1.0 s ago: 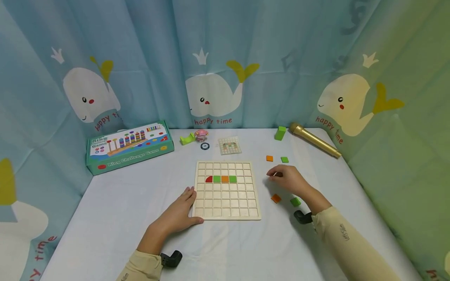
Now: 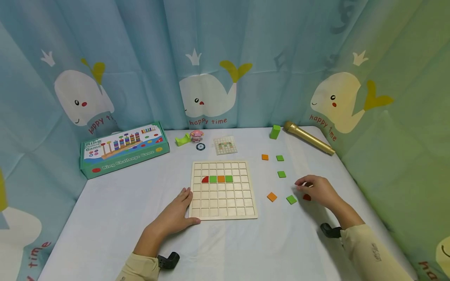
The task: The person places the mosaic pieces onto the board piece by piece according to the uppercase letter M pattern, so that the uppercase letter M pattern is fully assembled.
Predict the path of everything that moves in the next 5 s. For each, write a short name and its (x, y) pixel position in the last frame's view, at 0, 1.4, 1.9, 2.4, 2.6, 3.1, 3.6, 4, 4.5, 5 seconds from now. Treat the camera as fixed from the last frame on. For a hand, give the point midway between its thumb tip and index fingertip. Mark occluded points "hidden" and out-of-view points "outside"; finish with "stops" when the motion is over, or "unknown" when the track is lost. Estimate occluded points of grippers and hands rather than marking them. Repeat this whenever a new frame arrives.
red quarter-circle mosaic piece: (307, 197) (308, 195) (303, 188) (289, 184) (282, 182) (267, 181) (255, 178) (246, 177) (238, 177) (236, 179)
right hand: (305, 187) (314, 197) (310, 190) (296, 183) (290, 182) (277, 179) (264, 177) (255, 176) (247, 176) (244, 176)

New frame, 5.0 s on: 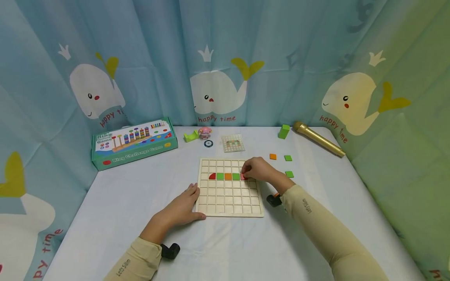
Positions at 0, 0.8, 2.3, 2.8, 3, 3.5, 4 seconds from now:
green square mosaic piece: (288, 158) (288, 158) (288, 157) (289, 157) (289, 157) (283, 158) (273, 159)
right hand: (251, 175) (259, 171) (295, 159) (295, 159) (296, 159) (292, 157) (282, 158)

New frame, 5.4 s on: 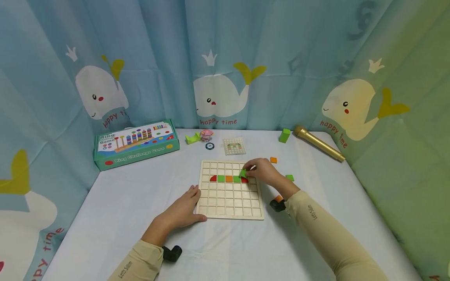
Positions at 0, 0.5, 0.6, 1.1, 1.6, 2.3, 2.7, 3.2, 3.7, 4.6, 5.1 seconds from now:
green square mosaic piece: (243, 173) (234, 177) (232, 178) (222, 181) (215, 184) stops
right hand: (253, 172) (243, 176) (241, 176) (232, 179) (223, 182) (221, 184) (222, 182) (243, 167) (267, 158) (280, 159) (280, 160)

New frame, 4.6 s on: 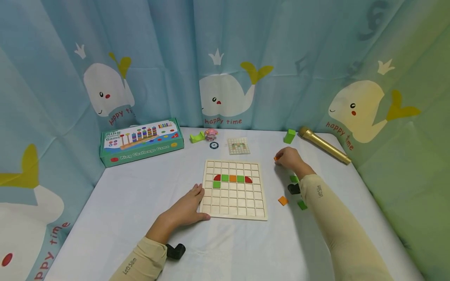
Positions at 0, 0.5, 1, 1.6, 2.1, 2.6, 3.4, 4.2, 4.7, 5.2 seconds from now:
orange square mosaic piece: (276, 160) (277, 160) (276, 160) (265, 162) (253, 163) (244, 168) (234, 175) (224, 181) (219, 187) (216, 191)
right hand: (285, 160) (285, 161) (284, 159) (274, 160) (262, 162) (253, 166) (242, 172) (232, 180) (227, 185) (222, 190)

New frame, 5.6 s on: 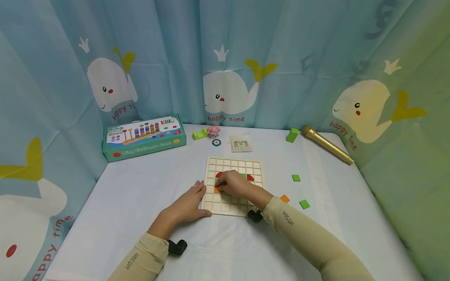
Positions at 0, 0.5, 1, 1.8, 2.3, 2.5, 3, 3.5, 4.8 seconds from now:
green square mosaic piece: (296, 178) (296, 178) (296, 178) (296, 178) hidden hidden hidden (295, 177) (283, 173)
right hand: (224, 188) (227, 187) (241, 180) (264, 173) (281, 173) (287, 173) (299, 173) (304, 176) (294, 172)

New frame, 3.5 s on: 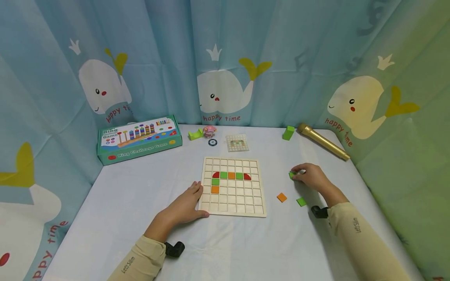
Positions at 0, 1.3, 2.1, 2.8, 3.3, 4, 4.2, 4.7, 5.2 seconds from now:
green square mosaic piece: (292, 175) (280, 171) (265, 172) (254, 174) (243, 177) (233, 181) stops
right hand: (301, 174) (290, 170) (275, 169) (263, 173) (253, 176) (242, 179) (240, 180) (239, 182) (244, 181)

